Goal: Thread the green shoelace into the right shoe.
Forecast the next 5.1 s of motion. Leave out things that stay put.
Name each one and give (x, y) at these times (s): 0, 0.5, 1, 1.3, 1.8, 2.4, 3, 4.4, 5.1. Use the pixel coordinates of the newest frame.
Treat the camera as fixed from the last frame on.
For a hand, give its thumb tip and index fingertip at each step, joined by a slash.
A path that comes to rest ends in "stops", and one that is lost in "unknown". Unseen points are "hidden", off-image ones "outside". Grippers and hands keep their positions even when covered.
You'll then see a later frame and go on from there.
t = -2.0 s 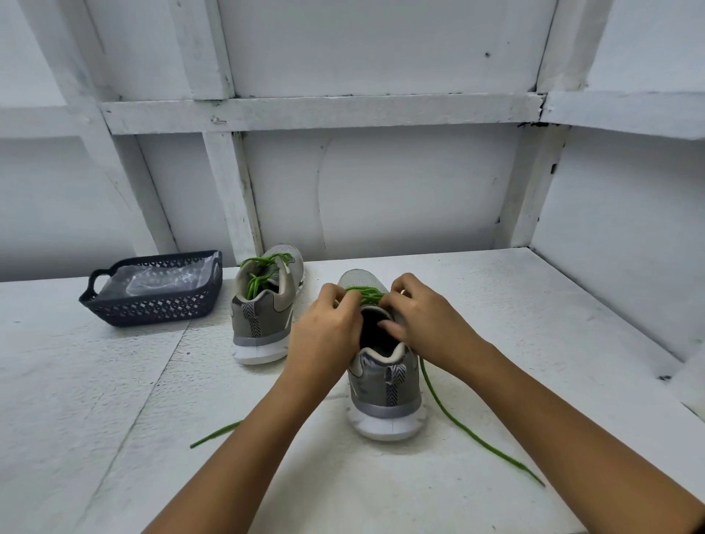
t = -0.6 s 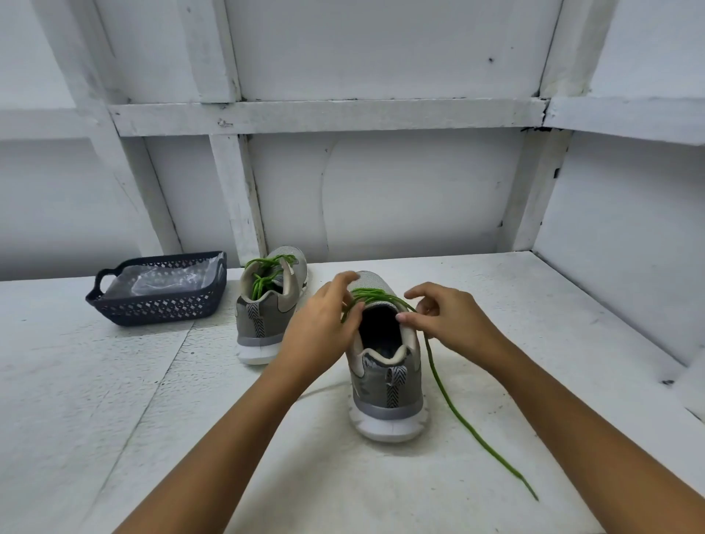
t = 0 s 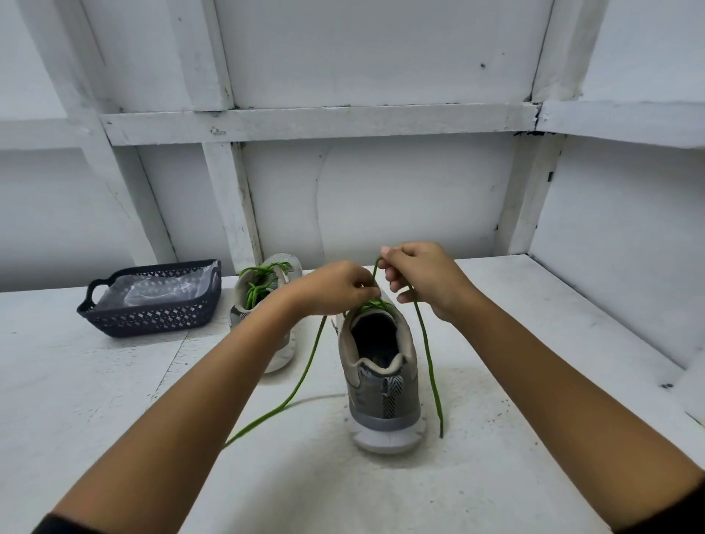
green shoelace: (373, 301) (365, 299) (367, 295) (368, 294) (369, 294) (368, 294) (366, 296) (380, 287) (376, 288)
left hand: (378, 286)/(370, 296) (371, 290)/(366, 295) (362, 275)/(364, 273) (369, 278)/(365, 277) (357, 275)/(356, 278) (361, 275)/(363, 275) (362, 279)/(367, 271) (371, 283)/(376, 270) (375, 272)/(380, 256)
right hand: (382, 247)/(381, 267) (367, 299)/(377, 306) (364, 287)/(369, 281) (370, 278)/(376, 275) (393, 270)/(371, 256) (372, 271)/(362, 264) (371, 282)/(368, 288) (382, 285)/(368, 266) (380, 255)/(369, 275)

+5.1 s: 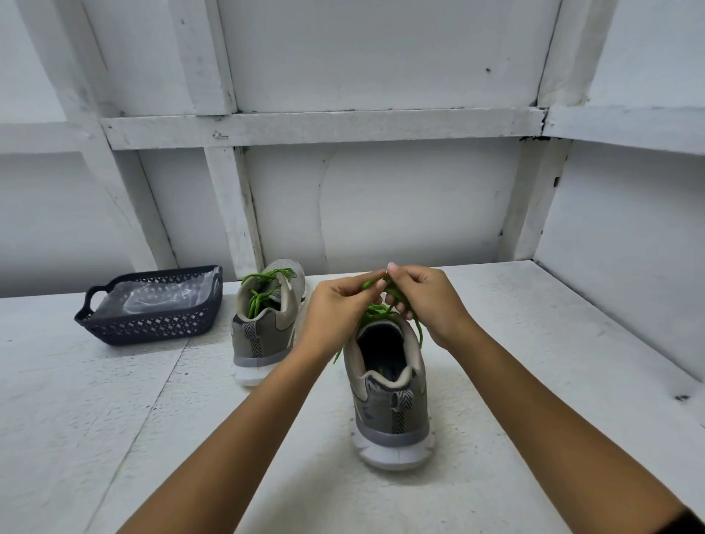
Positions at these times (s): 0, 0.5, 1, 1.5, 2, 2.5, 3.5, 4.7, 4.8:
green shoelace: (383, 297) (377, 299) (378, 295) (372, 309) (372, 311) (372, 311) (369, 316) (383, 320) (380, 321)
left hand: (383, 281)/(388, 264) (368, 277)/(378, 296) (369, 275)/(381, 281) (324, 298)/(337, 309) (317, 298)/(321, 313) (324, 288)/(327, 277) (351, 316)/(348, 323) (382, 337)/(395, 337) (383, 341)/(394, 345)
right hand: (388, 264)/(377, 284) (400, 245)/(397, 293) (395, 274)/(395, 300) (427, 299)/(426, 326) (426, 300)/(430, 327) (417, 296)/(411, 284) (386, 316)/(392, 322) (392, 322)/(391, 327) (393, 328)/(391, 330)

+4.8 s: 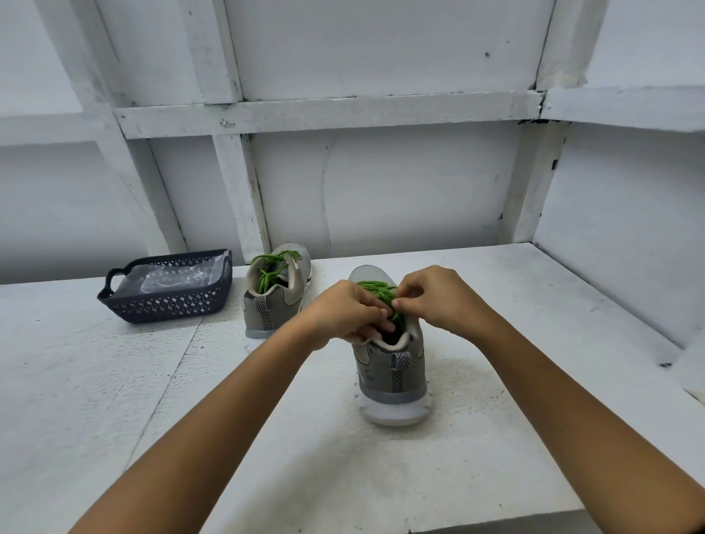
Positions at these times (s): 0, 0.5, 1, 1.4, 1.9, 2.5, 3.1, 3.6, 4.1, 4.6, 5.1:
grey sneaker: (389, 349) (389, 349) (388, 347) (361, 303) (354, 301) (350, 298) (340, 297) (338, 300) (359, 323) (379, 413) outside
grey sneaker: (275, 298) (275, 298) (275, 298) (275, 298) (275, 298) (272, 298) (273, 299) (273, 299) (276, 335) (254, 453) hidden
green shoelace: (381, 294) (378, 298) (376, 301) (356, 264) (347, 266) (346, 268) (336, 267) (333, 267) (352, 282) (368, 353) outside
left hand: (385, 312)/(394, 315) (382, 296)/(350, 292) (364, 305)/(373, 314) (340, 269)/(352, 277) (314, 248)/(318, 240) (304, 308)/(250, 287) (302, 311)/(251, 290) (304, 313)/(252, 296) (313, 350)/(251, 326) (319, 476)/(214, 427) unknown
right hand: (393, 300)/(392, 303) (386, 328)/(405, 323) (399, 296)/(397, 311) (380, 260)/(375, 279) (368, 260)/(358, 265) (324, 320)/(389, 275) (317, 317)/(369, 282) (318, 321)/(368, 283) (333, 354)/(395, 304) (336, 478)/(431, 385) unknown

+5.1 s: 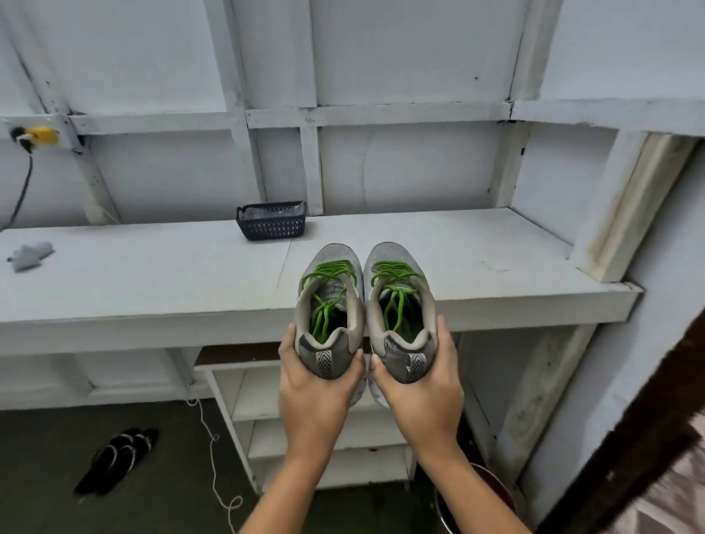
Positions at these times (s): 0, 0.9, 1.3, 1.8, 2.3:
grey sneaker: (400, 323) (370, 466) (357, 417) (343, 377) (340, 376)
grey sneaker: (331, 322) (315, 469) (318, 422) (311, 381) (310, 379)
green shoelace: (395, 281) (366, 431) (356, 398) (342, 363) (338, 364)
left hand: (365, 352)/(299, 321) (353, 505)/(293, 476) (336, 435)/(299, 420) (323, 384)/(296, 376) (323, 384)/(297, 375)
right hand: (372, 362)/(435, 314) (338, 513)/(385, 459) (340, 441)/(374, 409) (330, 390)/(358, 366) (327, 389)/(355, 366)

